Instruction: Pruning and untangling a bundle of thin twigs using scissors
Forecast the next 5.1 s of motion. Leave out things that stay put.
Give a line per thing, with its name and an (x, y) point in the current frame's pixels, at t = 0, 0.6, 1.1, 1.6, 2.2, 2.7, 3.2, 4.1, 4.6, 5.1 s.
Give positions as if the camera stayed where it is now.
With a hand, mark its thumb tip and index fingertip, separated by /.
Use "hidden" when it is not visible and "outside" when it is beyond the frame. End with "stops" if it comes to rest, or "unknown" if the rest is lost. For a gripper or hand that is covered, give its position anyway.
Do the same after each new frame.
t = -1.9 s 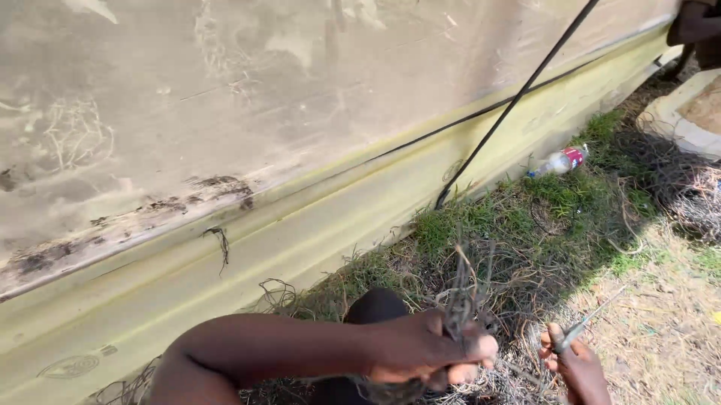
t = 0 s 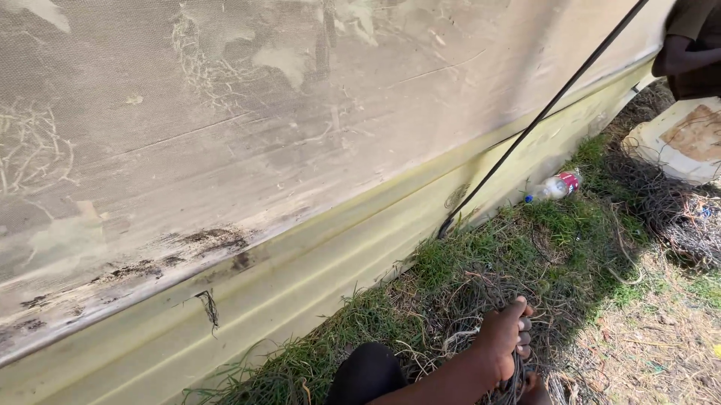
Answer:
scissors with dark handles: hidden hidden (525, 360) (580, 356) (640, 360) (664, 385) (718, 397) outside (654, 366) (666, 372)
bundle of thin twigs: (516, 354) (517, 348) (507, 339) (528, 330) (495, 294) (457, 275) (501, 305) (495, 302) (506, 313) (506, 308)
left hand: (521, 302)/(528, 313) (524, 309)/(532, 323) (517, 302)/(523, 316) (545, 326)/(554, 344) (511, 290)/(523, 305) (470, 264)/(484, 274) (519, 306)/(532, 311) (505, 306)/(505, 299) (517, 310)/(517, 323) (506, 303)/(512, 279)

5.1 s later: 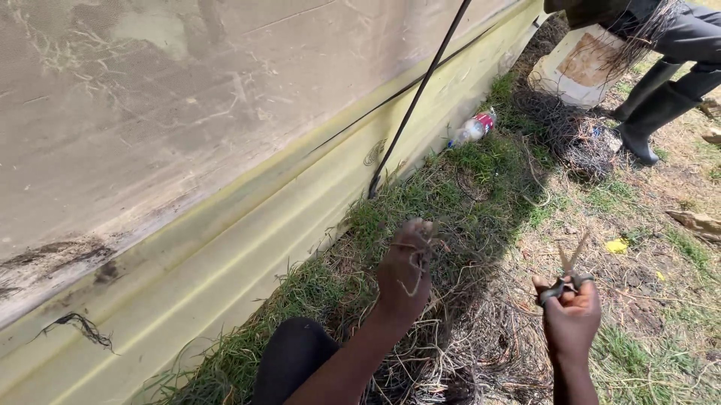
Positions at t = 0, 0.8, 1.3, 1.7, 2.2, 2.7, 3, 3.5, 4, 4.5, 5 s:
scissors with dark handles: (567, 276) (662, 299) (631, 282) (687, 304) (523, 272) (515, 281) (458, 297) (457, 291) (519, 270) (636, 280) (593, 279)
bundle of thin twigs: (420, 256) (348, 223) (452, 284) (418, 259) (466, 297) (425, 260) (426, 265) (424, 270) (442, 277) (414, 254) (394, 245)
left hand: (420, 251)/(421, 227) (359, 212)/(377, 217) (463, 281)/(463, 288) (421, 266)/(421, 249) (480, 299)/(478, 318) (438, 249)/(445, 240) (440, 252)/(446, 251) (450, 259)/(444, 280) (454, 274)/(453, 294) (432, 242)/(427, 268) (402, 242)/(397, 235)
right hand: (540, 280)/(558, 281) (621, 282)/(622, 287) (595, 272)/(593, 275) (636, 285)/(658, 292) (501, 287)/(515, 271) (474, 292)/(487, 280) (436, 316)/(450, 318) (439, 320)/(449, 321) (482, 277)/(478, 276) (598, 274)/(610, 277) (555, 276)/(580, 276)

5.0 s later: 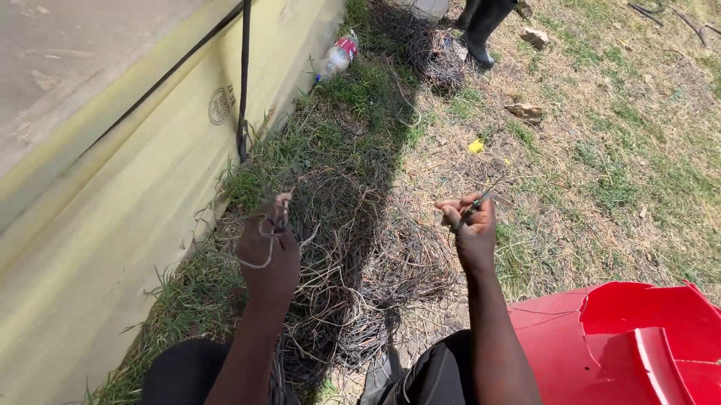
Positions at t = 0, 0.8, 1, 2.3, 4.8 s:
scissors with dark handles: (475, 205) (436, 239) (430, 231) (460, 189) (449, 175)
bundle of thin twigs: (277, 225) (243, 213) (290, 218) (215, 213) hidden
left hand: (285, 220)/(279, 212) (251, 194)/(278, 200) (308, 205)/(325, 212) (215, 191)/(243, 192) unknown
right hand: (445, 211)/(465, 205) (431, 251)/(428, 245) (424, 242)/(424, 230) (434, 214)/(440, 206) (426, 180)/(434, 174)

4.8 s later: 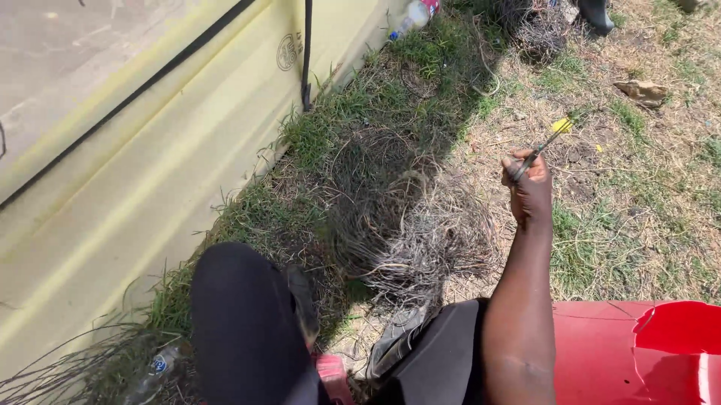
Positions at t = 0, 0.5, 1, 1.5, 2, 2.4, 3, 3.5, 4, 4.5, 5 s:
scissors with dark handles: (533, 156) (491, 148) (482, 150) (403, 219) (570, 218) (518, 211) (456, 202) (431, 233) (417, 247) (462, 197) (406, 186)
bundle of thin twigs: hidden (81, 264) outside (382, 209) (476, 244) (453, 236) (419, 225) (422, 219) (372, 185) (283, 176) (320, 172)
right hand: (504, 157)/(516, 153) (478, 164)/(483, 149) (458, 163)/(465, 151) (379, 253)/(367, 225) (584, 198)/(575, 191) unknown

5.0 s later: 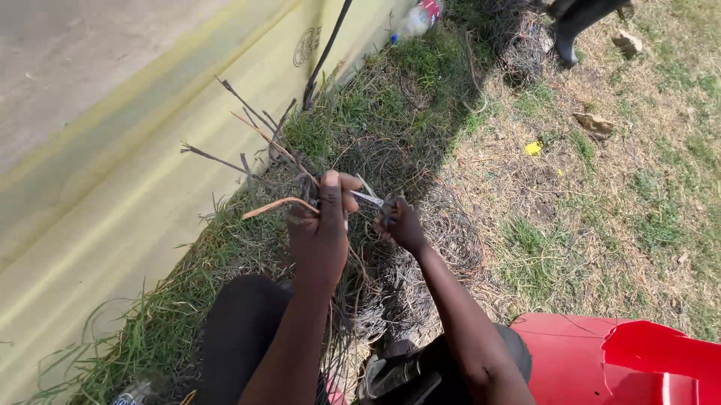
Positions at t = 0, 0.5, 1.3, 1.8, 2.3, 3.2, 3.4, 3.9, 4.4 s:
scissors with dark handles: (382, 204) (519, 198) (480, 199) (474, 209) (483, 214) (434, 209) (423, 203) (428, 218) (580, 208)
bundle of thin twigs: (313, 202) (389, 222) (398, 224) (396, 230) (393, 232) (382, 221) (402, 236) (295, 194) (189, 184)
left hand: (325, 179)/(357, 192) (404, 210)/(410, 235) (411, 221)/(406, 243) (411, 224)/(412, 248) (424, 221)/(421, 228) (406, 211)/(399, 222) (419, 240)/(410, 242) (317, 186)/(331, 199) (207, 161)/(220, 167)
right hand: (384, 220)/(389, 210) (476, 215)/(488, 204) (448, 208)/(465, 200) (440, 214)/(460, 202) (433, 220)/(443, 207) (421, 220)/(440, 212) (418, 225)/(432, 200) (410, 240)/(410, 222) (523, 205)/(537, 191)

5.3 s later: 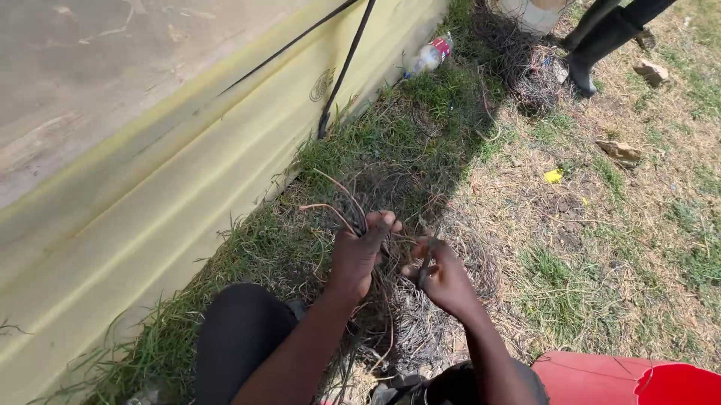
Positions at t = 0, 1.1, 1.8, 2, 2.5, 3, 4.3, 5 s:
scissors with dark handles: (427, 259) (405, 273) (456, 236) (489, 227) (498, 215) (455, 230) (424, 240) (522, 217)
bundle of thin twigs: (363, 234) (369, 250) (349, 231) (300, 219) (335, 229) (391, 238) (384, 242) (174, 220)
left hand: (387, 219)/(388, 220) (391, 248)/(389, 244) (374, 220)/(376, 220) (324, 196)/(325, 198) (344, 223)/(331, 235) (398, 230)/(398, 238) (389, 234)/(384, 242) (136, 201)/(141, 211)
right hand: (401, 269)/(414, 252) (386, 303)/(397, 296) (429, 257)/(422, 246) (458, 250)/(465, 234) (463, 223)/(485, 215) (423, 249)/(434, 230) (419, 238)/(415, 226) (502, 215)/(513, 215)

